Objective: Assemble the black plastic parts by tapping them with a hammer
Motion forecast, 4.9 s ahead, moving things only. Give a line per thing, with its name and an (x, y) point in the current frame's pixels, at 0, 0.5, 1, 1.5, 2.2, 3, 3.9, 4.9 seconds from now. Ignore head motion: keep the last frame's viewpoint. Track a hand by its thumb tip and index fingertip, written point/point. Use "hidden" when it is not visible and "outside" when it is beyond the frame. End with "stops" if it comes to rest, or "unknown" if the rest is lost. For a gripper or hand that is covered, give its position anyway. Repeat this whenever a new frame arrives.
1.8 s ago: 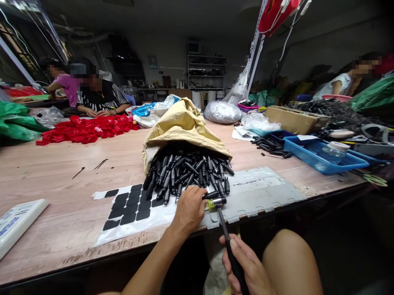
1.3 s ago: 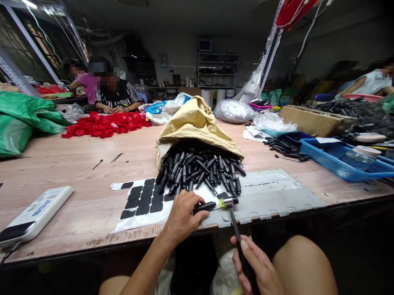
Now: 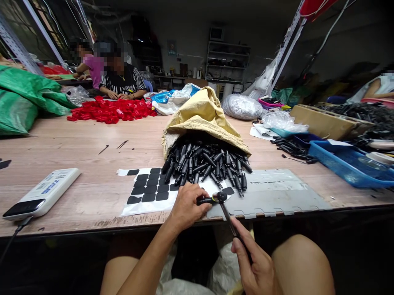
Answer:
small hammer with black handle: (231, 225) (245, 226) (241, 226) (241, 225) (240, 225) (241, 226) (237, 222) (245, 217)
black plastic pen-shaped part: (206, 200) (208, 198) (209, 200) (218, 242) hidden hidden hidden hidden
left hand: (210, 205)/(210, 200) (206, 203)/(209, 198) (207, 205)/(208, 199) (216, 245)/(217, 241) (200, 185)/(195, 186) (206, 203)/(207, 200) (208, 202)/(210, 198) (208, 198)/(209, 198)
right hand: (236, 240)/(234, 220) (248, 237)/(244, 219) (245, 234)/(235, 225) (244, 235)/(233, 226) (243, 235)/(233, 227) (242, 235)/(232, 228) (236, 242)/(237, 221) (247, 234)/(248, 213)

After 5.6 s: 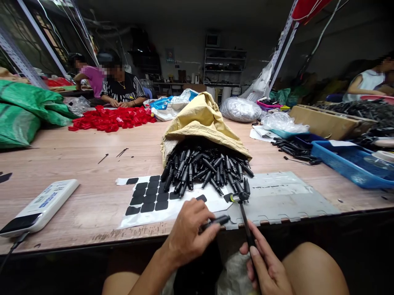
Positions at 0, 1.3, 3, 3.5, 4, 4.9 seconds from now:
small hammer with black handle: (247, 227) (247, 228) hidden (231, 232) (235, 230) (242, 228)
black plastic pen-shaped part: hidden (197, 205) (209, 205) (207, 206) (209, 201) (217, 233)
left hand: (218, 225)/(216, 227) (194, 211)/(193, 204) (209, 209)/(211, 205) (208, 210)/(212, 207) (209, 201)/(211, 206) (217, 232)/(215, 236)

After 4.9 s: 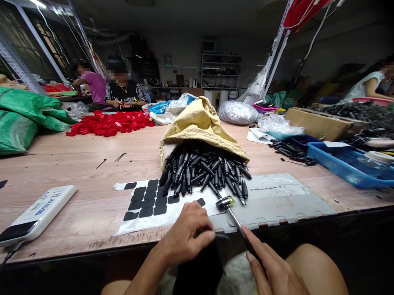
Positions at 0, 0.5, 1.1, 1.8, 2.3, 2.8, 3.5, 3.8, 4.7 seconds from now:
small hammer with black handle: (241, 231) (245, 226) (243, 225) (244, 227) (244, 229) (239, 229) (230, 230) (241, 225) (239, 223)
black plastic pen-shaped part: hidden hidden hidden (197, 194) (208, 205) stops
left hand: (215, 235)/(214, 240) (214, 264)/(211, 257) unknown

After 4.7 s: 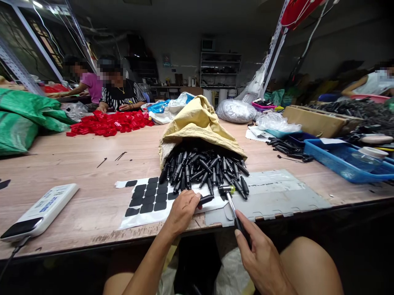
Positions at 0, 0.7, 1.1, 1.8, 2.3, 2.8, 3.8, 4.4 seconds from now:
small hammer with black handle: (236, 218) (236, 218) (236, 218) (240, 217) (226, 224) (223, 229) (239, 222) (238, 222)
black plastic pen-shaped part: hidden hidden (176, 170) (203, 204) (203, 205) (200, 203) (204, 205) (203, 202)
left hand: (199, 192)/(199, 210) (211, 256)/(213, 255) (180, 171)/(172, 169) (204, 209)/(206, 204) (202, 210)/(205, 204) (204, 208)/(204, 203) (203, 210)/(204, 204) (201, 195)/(197, 210)
right hand: (240, 230)/(235, 211) (239, 229)/(235, 210) (239, 229)/(235, 210) (240, 232)/(240, 211) (233, 245)/(230, 219) (229, 250)/(225, 223) (241, 245)/(240, 220) (241, 239)/(238, 216)

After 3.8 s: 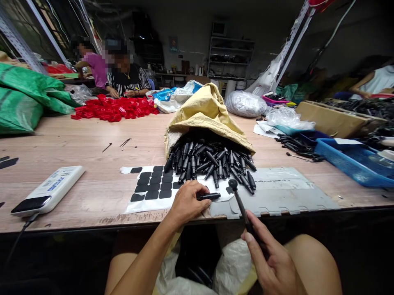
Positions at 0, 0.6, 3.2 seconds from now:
left hand: (208, 201)/(209, 196) (207, 187)/(202, 201) (205, 195)/(206, 196)

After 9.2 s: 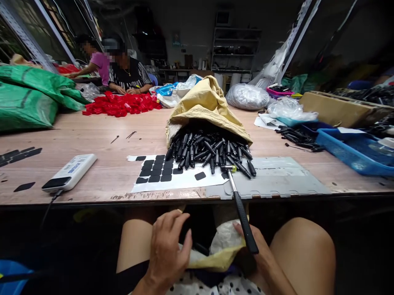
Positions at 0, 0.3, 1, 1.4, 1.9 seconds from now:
yellow woven sack with white lining: (208, 244) (203, 237) (208, 232) (204, 235) (204, 237)
left hand: (187, 232)/(190, 216) (174, 215)/(163, 223) (159, 210)/(163, 210) (162, 228)/(144, 210) (222, 145)/(233, 140)
right hand: (238, 223)/(241, 233) (243, 216)/(246, 230) (251, 213)/(251, 217) (264, 223)/(266, 221) (237, 209)/(241, 202)

